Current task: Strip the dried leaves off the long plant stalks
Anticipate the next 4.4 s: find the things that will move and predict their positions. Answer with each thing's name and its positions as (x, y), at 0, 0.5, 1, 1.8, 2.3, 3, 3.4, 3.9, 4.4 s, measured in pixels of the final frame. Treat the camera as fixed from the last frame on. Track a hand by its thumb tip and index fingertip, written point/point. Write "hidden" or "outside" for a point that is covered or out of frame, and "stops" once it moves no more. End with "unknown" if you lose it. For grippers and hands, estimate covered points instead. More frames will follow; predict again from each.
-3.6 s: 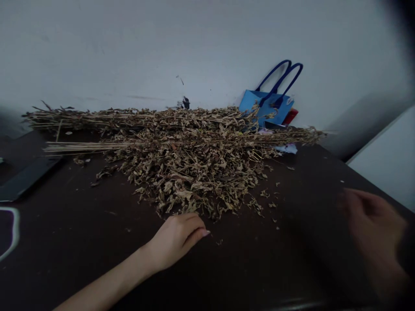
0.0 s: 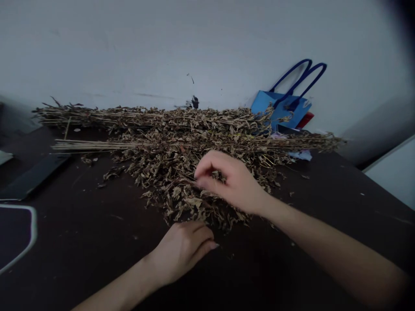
long dried stalk with leaves: hidden hidden hidden hidden (159, 77) (150, 104) (132, 181) (138, 184) (136, 186)
left hand: (214, 242)/(213, 245) (213, 243)/(211, 245) (213, 243)/(210, 245) (184, 182)/(189, 174) (184, 155)/(185, 145) (186, 162)/(184, 150) (183, 181)/(184, 174) (182, 187)/(184, 190) (188, 191)/(190, 189)
right hand: (199, 182)/(203, 184) (199, 144)/(196, 145) (200, 143)/(196, 142) (205, 141)/(201, 142) (212, 132)/(209, 133) (247, 156)/(241, 156) (252, 187)/(245, 189) (248, 195)/(238, 192) (237, 204)/(232, 204)

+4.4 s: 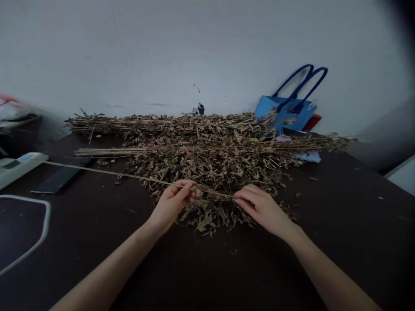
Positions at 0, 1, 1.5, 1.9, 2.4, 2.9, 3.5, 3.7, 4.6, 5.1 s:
long dried stalk with leaves: (148, 179) (170, 162) (158, 180) (153, 182) (153, 184) (155, 184) (156, 183) (155, 183) (153, 176) (151, 176)
left hand: (192, 185)/(194, 184) (178, 175)/(179, 179) (193, 184)/(197, 186) (197, 189)/(197, 194) (206, 200)/(206, 208) (205, 203)/(206, 210) (202, 202)/(205, 204) (205, 203)/(205, 200) (192, 186)/(192, 191) (190, 183)/(191, 188)
right hand: (239, 199)/(234, 199) (252, 187)/(248, 188) (244, 194)/(239, 191) (230, 206)/(226, 199) (229, 208)/(224, 209) (228, 209)/(222, 213) (228, 207)/(223, 212) (229, 208)/(222, 211) (262, 191)/(255, 184) (240, 200)/(238, 203)

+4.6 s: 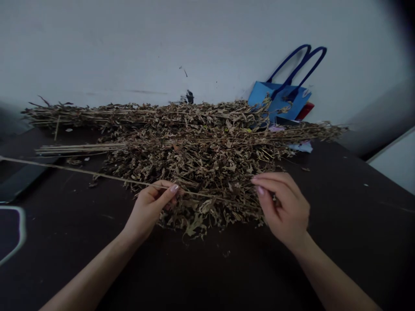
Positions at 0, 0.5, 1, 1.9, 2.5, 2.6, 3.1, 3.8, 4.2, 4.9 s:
long dried stalk with leaves: (127, 180) (126, 179) (125, 181) (126, 178) (123, 187) (123, 187) (120, 178) (121, 181) (119, 179) (119, 186)
left hand: (177, 188)/(178, 193) (175, 185)/(176, 189) (186, 194)/(188, 195) (183, 188)/(186, 199) (199, 210)/(198, 209) (199, 211)/(198, 209) (191, 206)/(193, 200) (183, 192)/(183, 198) (184, 194)/(183, 193) (192, 205)/(187, 224)
right hand: (257, 191)/(249, 184) (233, 199)/(231, 202) (227, 204)/(225, 207) (227, 204)/(224, 205) (220, 213)/(218, 214) (220, 213)/(217, 215) (220, 212)/(217, 215) (236, 199)/(230, 198) (227, 206)/(224, 209) (223, 211)/(219, 215)

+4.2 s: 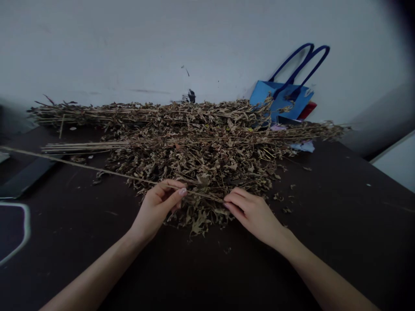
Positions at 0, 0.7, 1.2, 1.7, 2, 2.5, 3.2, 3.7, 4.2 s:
long dried stalk with leaves: (123, 175) (123, 183) (121, 170) (123, 182) (122, 184) (122, 185) (122, 170) (122, 173) (120, 180)
left hand: (186, 191)/(185, 190) (194, 201)/(189, 220) (194, 200)/(192, 210) (200, 205)/(203, 204) (202, 207)/(199, 227) (199, 203)/(197, 217) (197, 199)/(195, 216) (197, 200)/(195, 221) (190, 194)/(191, 210)
right hand: (228, 204)/(225, 206) (224, 208)/(221, 212) (224, 208)/(221, 213) (222, 211)/(218, 213) (220, 214)/(217, 217) (220, 212)/(217, 216) (219, 215)/(217, 213) (224, 203)/(223, 210) (231, 195)/(227, 196)

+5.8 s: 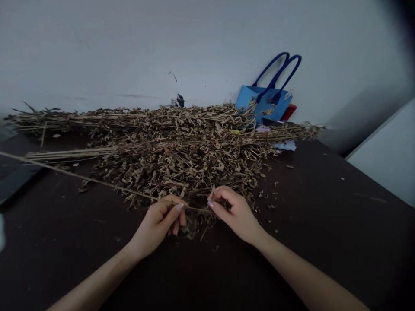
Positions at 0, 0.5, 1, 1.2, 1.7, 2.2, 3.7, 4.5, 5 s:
long dried stalk with leaves: (104, 183) (108, 193) (104, 189) (104, 190) (103, 190) (103, 189) (103, 192) stops
left hand: (185, 206)/(187, 217) (180, 201)/(183, 215) (177, 198)/(180, 207) (177, 198)/(178, 213) (180, 202)/(181, 218) (181, 205)/(184, 214) (186, 208)/(194, 215) (181, 200)/(184, 210) (184, 205)/(188, 214)
right hand: (212, 203)/(214, 207) (214, 195)/(211, 196) (224, 196)/(220, 191) (217, 201)/(210, 198) (205, 214)/(200, 204) (205, 213)/(200, 204) (204, 214)/(202, 218) (211, 206)/(204, 204) (207, 212)/(200, 212)

